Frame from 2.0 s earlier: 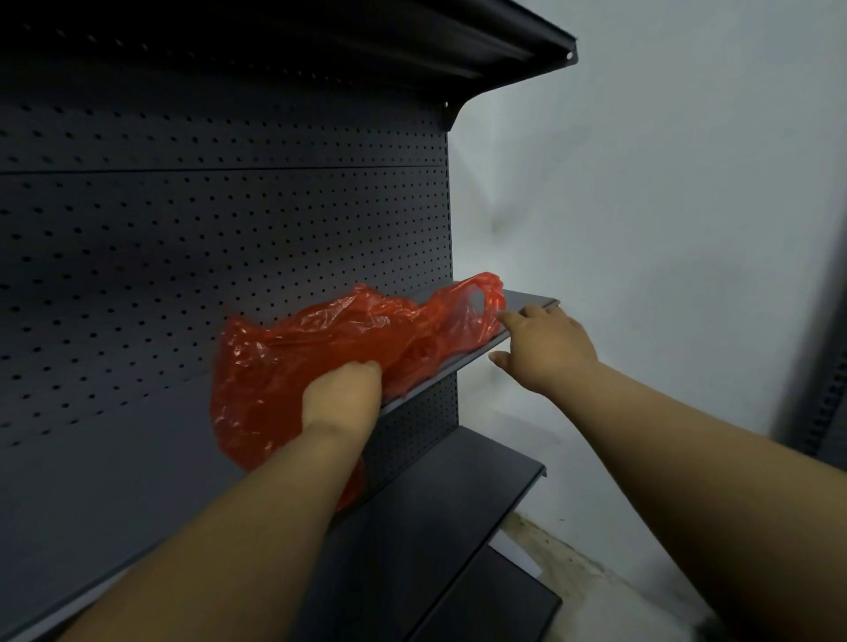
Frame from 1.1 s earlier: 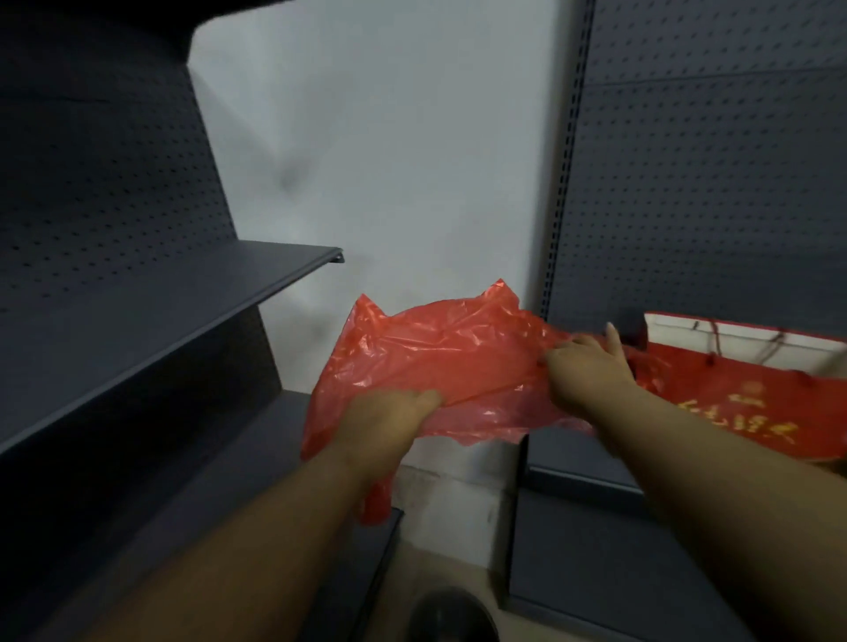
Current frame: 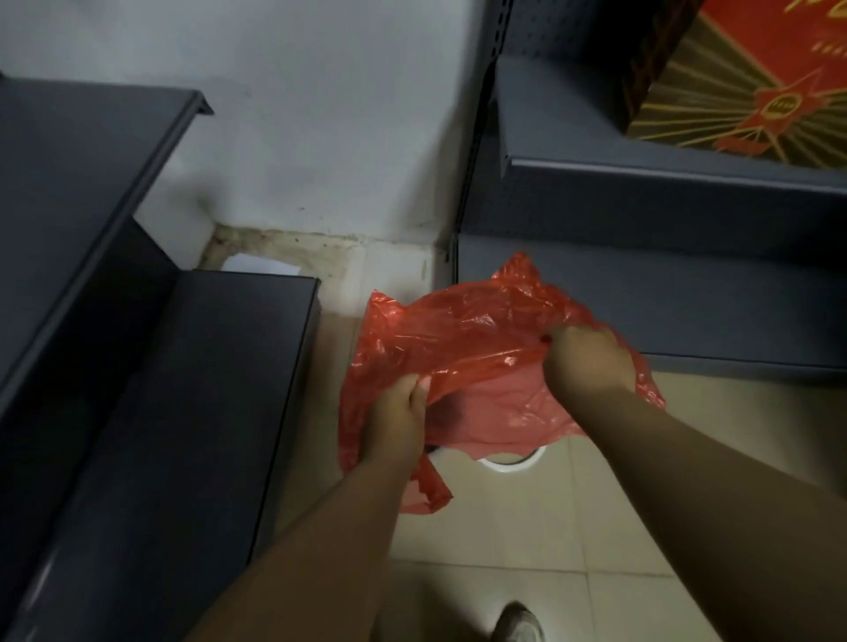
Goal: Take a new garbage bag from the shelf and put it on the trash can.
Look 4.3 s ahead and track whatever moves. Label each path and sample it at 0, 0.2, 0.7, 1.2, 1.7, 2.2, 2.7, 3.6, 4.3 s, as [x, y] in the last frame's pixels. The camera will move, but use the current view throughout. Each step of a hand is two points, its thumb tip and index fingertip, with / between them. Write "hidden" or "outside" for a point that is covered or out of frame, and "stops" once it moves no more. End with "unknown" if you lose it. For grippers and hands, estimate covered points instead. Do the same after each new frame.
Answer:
red plastic garbage bag: [476, 371] [461, 387] [424, 442] [412, 442] [415, 443] [413, 424] [415, 416] [429, 406] [407, 392]
left hand: [422, 372]/[433, 381] [407, 385]/[417, 397] [348, 375]/[355, 382] [351, 379]/[359, 389] [351, 373]/[356, 372] [354, 365]/[358, 372] [357, 358]/[353, 364] [413, 402]/[400, 392] [378, 375]/[373, 345]
right hand: [572, 348]/[547, 332] [534, 361]/[519, 348] [454, 364]/[467, 344] [433, 377]/[434, 368] [423, 423]/[430, 385] [462, 406]/[456, 406] [471, 353]/[461, 329] [410, 378]/[414, 343] [423, 364]/[424, 335]

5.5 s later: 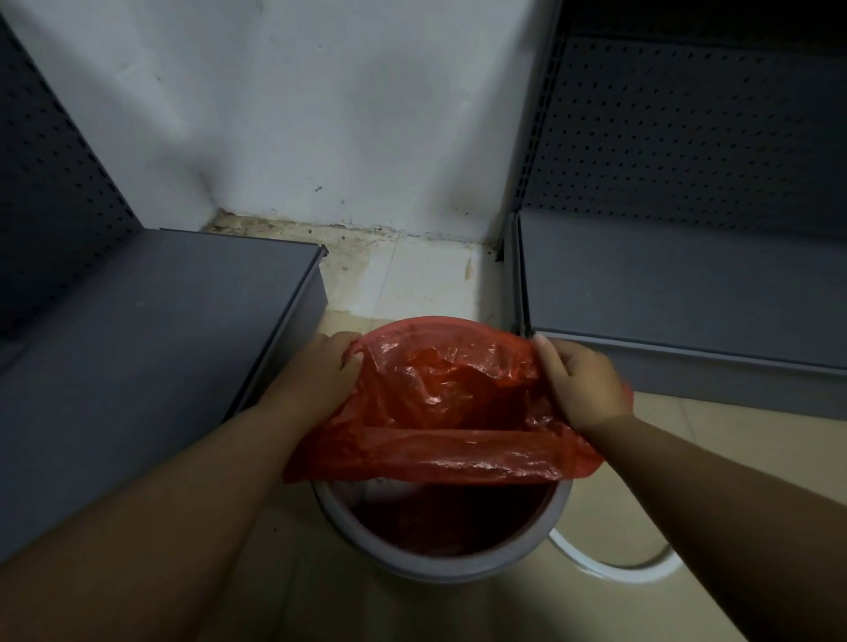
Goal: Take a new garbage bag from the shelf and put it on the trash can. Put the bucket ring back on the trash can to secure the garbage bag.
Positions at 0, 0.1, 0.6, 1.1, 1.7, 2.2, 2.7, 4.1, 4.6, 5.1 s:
red plastic garbage bag: [453, 408] [452, 414] [442, 458] [436, 428] [425, 437] [427, 438] [425, 457] stops
white plastic bucket ring: [617, 523] [617, 523] [617, 523] [617, 523] [617, 523] [617, 523] [617, 523] [617, 523] [617, 523] [618, 492]
gray round trash can: [443, 470] [443, 470] [443, 470] [432, 508] [422, 495] [425, 476] stops
left hand: [358, 348]/[361, 336] [351, 356]/[354, 346] [313, 414]/[325, 417] [299, 402]/[311, 394] [289, 472]/[311, 443] [412, 509]/[407, 483] [368, 621]/[366, 617] [424, 339]/[399, 308] [564, 369]/[542, 339] [575, 363]/[546, 333]
right hand: [535, 334]/[522, 359] [535, 346]/[524, 346] [533, 394]/[529, 408] [549, 407]/[554, 399] [569, 430]/[528, 414] [468, 512]/[461, 496] [496, 580]/[510, 579] [591, 346]/[606, 322] [658, 491]/[660, 459] [663, 507]/[672, 498]

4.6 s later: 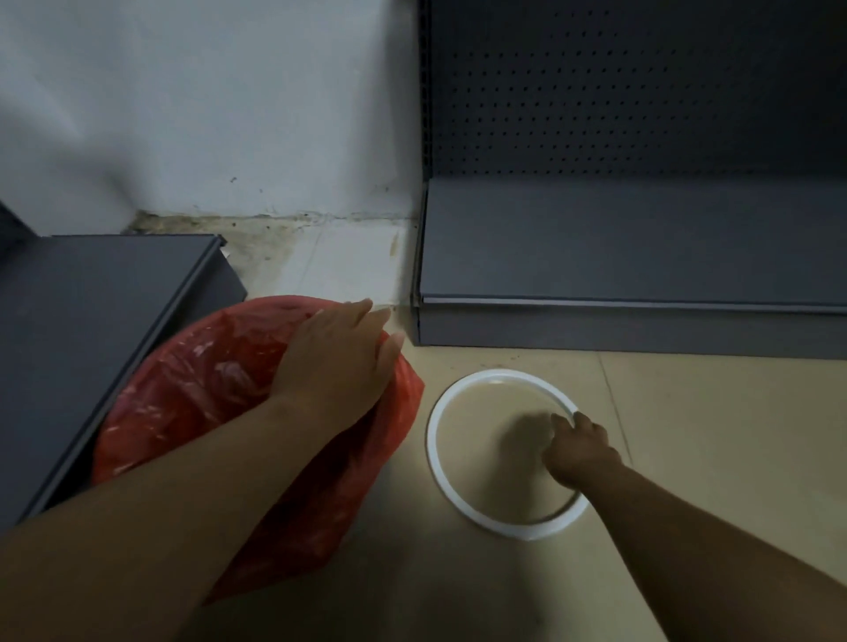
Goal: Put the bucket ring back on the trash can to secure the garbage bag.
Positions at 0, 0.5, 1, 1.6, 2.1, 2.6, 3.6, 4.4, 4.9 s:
white plastic bucket ring: [511, 453] [512, 453] [507, 429] [529, 300] [230, 343] [257, 413] [252, 420] [277, 421] [250, 411]
left hand: [393, 329]/[387, 302] [412, 322]/[400, 297] [405, 323]/[389, 298] [304, 261]/[289, 234] [62, 303]/[93, 328] [133, 398]/[144, 398] [166, 441]/[170, 345] [213, 378]/[171, 313] [164, 497]/[159, 347]
right hand: [548, 445]/[558, 413] [567, 460]/[582, 451] [586, 423]/[584, 415] [664, 291]/[679, 289] [362, 311]/[371, 301] [352, 365]/[376, 363] [293, 402]/[332, 316] [263, 352]/[310, 290] [324, 485]/[353, 329]

